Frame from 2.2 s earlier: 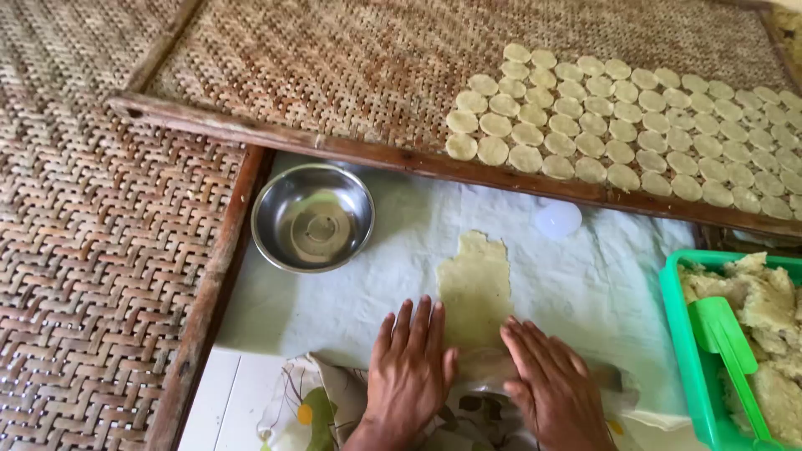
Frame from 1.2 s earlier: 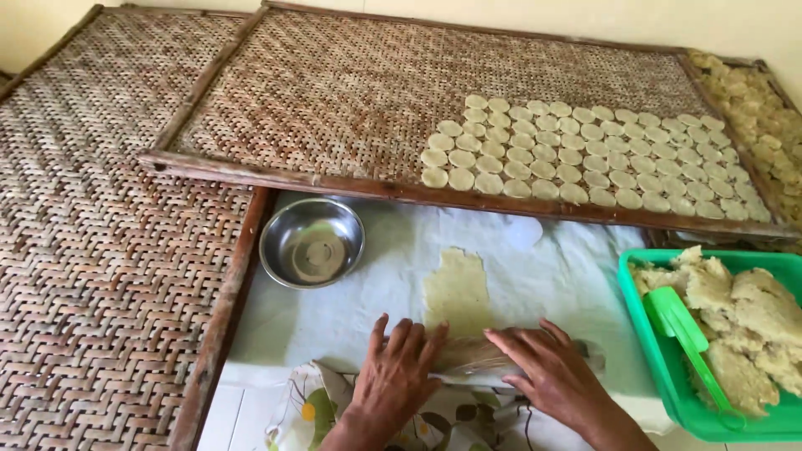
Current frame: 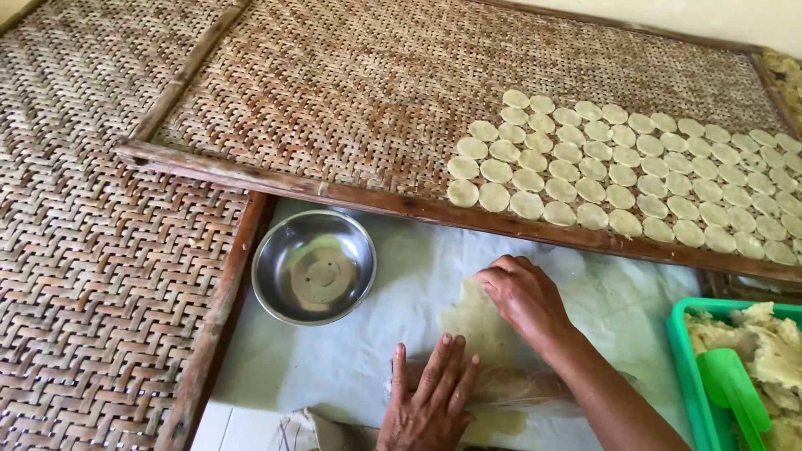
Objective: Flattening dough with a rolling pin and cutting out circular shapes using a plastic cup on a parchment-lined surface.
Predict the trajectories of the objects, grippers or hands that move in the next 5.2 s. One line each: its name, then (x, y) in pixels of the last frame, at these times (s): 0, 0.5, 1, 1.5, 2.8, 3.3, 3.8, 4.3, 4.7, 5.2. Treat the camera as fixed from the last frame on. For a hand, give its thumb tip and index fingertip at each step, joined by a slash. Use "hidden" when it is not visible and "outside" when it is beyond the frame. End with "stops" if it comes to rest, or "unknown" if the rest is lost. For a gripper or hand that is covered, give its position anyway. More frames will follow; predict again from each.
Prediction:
plastic-wrapped wooden rolling pin: (504, 387) (508, 390) (509, 390) (507, 390) (511, 391) (508, 388) (504, 333) (505, 296) (506, 324) (503, 364)
left hand: (474, 419)/(474, 356) (470, 420)/(474, 362) (469, 417)/(474, 361) (469, 419)/(473, 362) (471, 422)/(473, 362) (451, 400)/(470, 356) (478, 329)/(469, 270) (467, 267)/(475, 219) (463, 309)/(446, 265) (457, 404)/(444, 340)
right hand: (488, 288)/(483, 283) (485, 294)/(479, 265) (487, 293)/(488, 295) (483, 336)/(483, 330) (508, 335)/(494, 320) (515, 364)/(507, 337) (512, 334)/(512, 288) (520, 266)/(515, 226) (525, 298)/(513, 261) (522, 378)/(530, 327)

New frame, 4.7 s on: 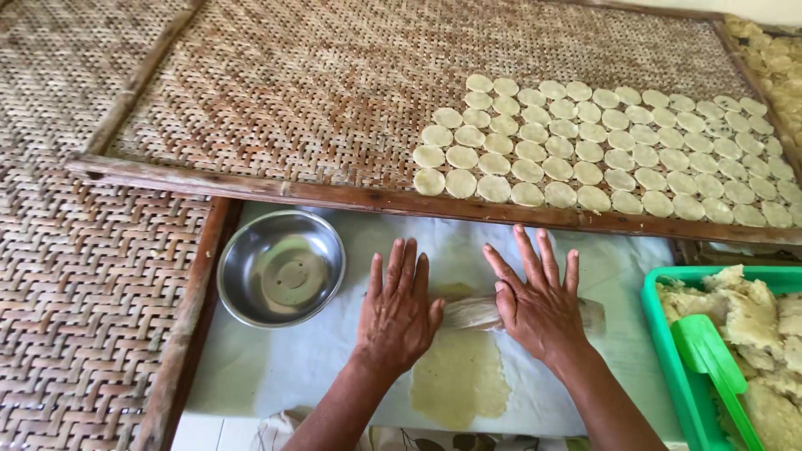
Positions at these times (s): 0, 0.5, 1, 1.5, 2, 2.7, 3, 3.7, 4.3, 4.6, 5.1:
plastic-wrapped wooden rolling pin: (484, 313) (483, 354) (475, 277) (477, 314) (487, 369) (481, 373) (478, 352) (467, 285) (476, 318) (477, 350) (485, 322)
left hand: (440, 302)/(422, 259) (440, 397)/(421, 334) (428, 242)/(432, 191) (416, 330)/(417, 288) (443, 360)/(420, 297) (441, 389)/(415, 335) (416, 371)/(416, 323) (424, 241)/(429, 195) (428, 330)/(410, 285) (408, 395)/(418, 338) (418, 347)/(420, 292)
right hand: (502, 286)/(487, 249) (502, 366)/(507, 314) (483, 242)/(483, 201) (487, 339)/(477, 289) (476, 371)/(482, 309) (470, 395)/(472, 338) (484, 376)/(477, 329) (472, 252)/(467, 214) (480, 314)/(473, 275) (490, 375)/(487, 325) (456, 434)/(452, 377)

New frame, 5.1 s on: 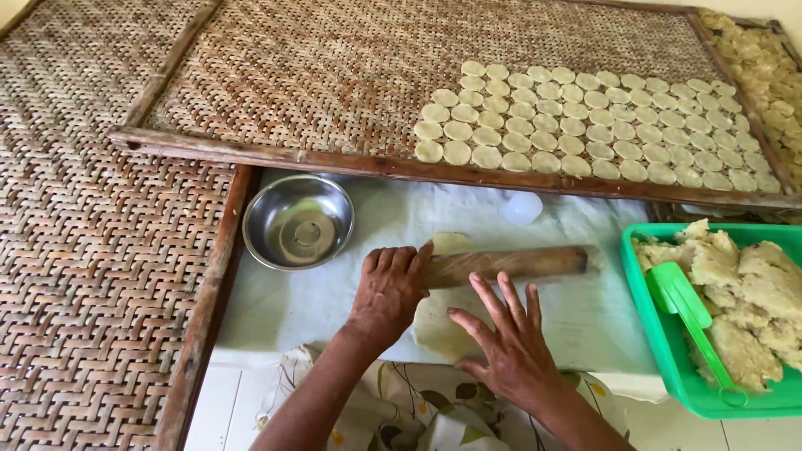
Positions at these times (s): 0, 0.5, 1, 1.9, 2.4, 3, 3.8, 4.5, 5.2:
plastic-wrapped wooden rolling pin: (482, 267) (463, 254) (453, 320) (465, 343) (480, 307) (471, 280) (473, 308) (471, 305) (468, 233)
flattened sheet of pale dough: (446, 303) (445, 304) (455, 284) (455, 284) (455, 284) (455, 284) (455, 288) (452, 303) (452, 303)
left hand: (424, 292)/(425, 242) (399, 287)/(396, 233) (394, 338)/(401, 286) (432, 363)/(398, 304) (422, 321)/(416, 269) (436, 245)/(422, 195) (444, 315)/(423, 272) (438, 295)/(422, 252) (426, 172)/(446, 149)
right hand: (459, 369)/(455, 312) (458, 341)/(466, 337) (493, 331)/(495, 291) (486, 335)/(483, 292) (507, 336)/(500, 285) (485, 255)/(483, 226) (453, 243)/(450, 244) (471, 307)/(471, 274) (468, 193)/(471, 156)

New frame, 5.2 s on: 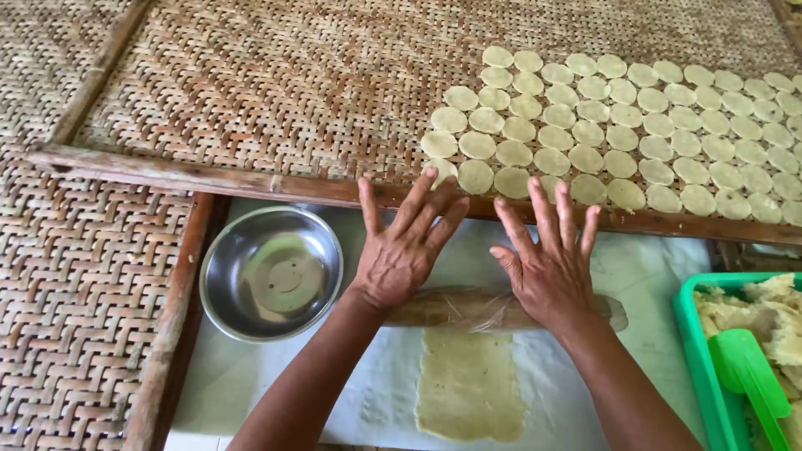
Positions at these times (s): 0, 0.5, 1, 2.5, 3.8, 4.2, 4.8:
plastic-wrapped wooden rolling pin: (491, 309) (493, 354) (488, 382) (486, 362) outside (481, 356) (485, 334)
left hand: (439, 224)/(467, 197) (427, 320)/(443, 264) (432, 397)/(419, 343) (444, 316)/(437, 256) outside/(422, 441) (438, 312)/(428, 258) (437, 278)/(440, 221)
right hand: (492, 248)/(499, 199) (498, 324)/(497, 275) (509, 410)/(499, 360) (500, 320)/(494, 278) outside/(518, 444) (487, 316)/(490, 270) (480, 296)/(484, 248)

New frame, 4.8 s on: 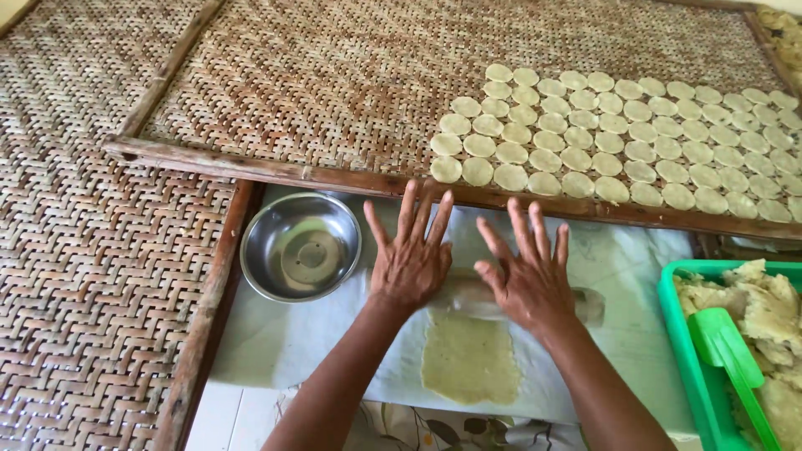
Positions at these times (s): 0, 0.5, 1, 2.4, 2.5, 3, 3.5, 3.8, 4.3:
plastic-wrapped wooden rolling pin: (486, 296) (483, 378) (486, 277) (622, 334) (621, 334) stops
small translucent plastic cup: (544, 232) (544, 232) (544, 232) (544, 232) (544, 232) (530, 268) (454, 292) stops
left hand: (444, 246)/(447, 194) (445, 407)/(428, 348) (454, 230)/(446, 181) outside outside (522, 441)/(526, 438) (530, 428)/(531, 428) (528, 432)/(530, 430) (530, 439)/(550, 429)
right hand: (482, 262)/(486, 220) (479, 416)/(495, 350) (486, 243)/(495, 197) (569, 311)/(574, 269) (544, 276)/(544, 237) (514, 286)/(513, 246) (447, 315)/(431, 277) (449, 312)/(434, 273) (446, 309)/(432, 273)

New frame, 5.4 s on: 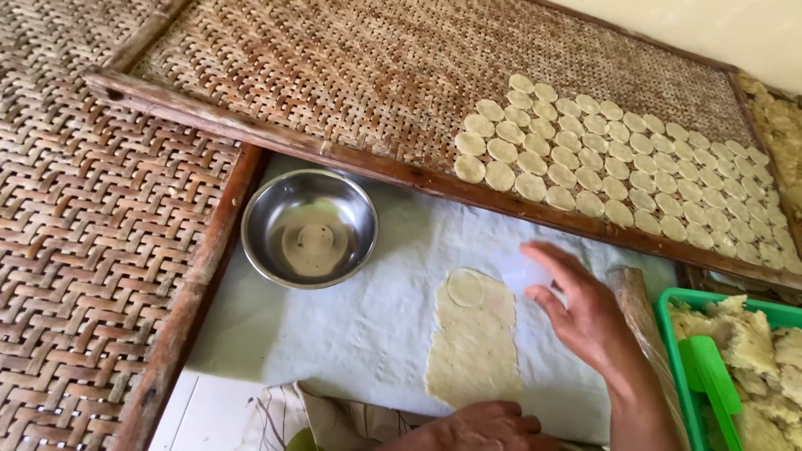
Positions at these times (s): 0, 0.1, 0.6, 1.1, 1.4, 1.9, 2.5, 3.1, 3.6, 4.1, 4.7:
small translucent plastic cup: (525, 273) (520, 285) (505, 293) (504, 290) (503, 295) (502, 293) (490, 309) (455, 317) (457, 318) (461, 316) (506, 327)
left hand: outside/(542, 446) outside/(546, 444) outside/(541, 444) outside/(546, 450) outside outside outside outside outside outside outside
right hand: (527, 296)/(524, 246) (524, 310)/(515, 260) (513, 316)/(499, 272) (512, 313)/(497, 270) (513, 314)/(497, 272) (511, 317)/(499, 273) (504, 329)/(490, 281) (464, 343)/(450, 297) (465, 343)/(453, 297) (469, 338)/(457, 291) (515, 356)/(501, 310)

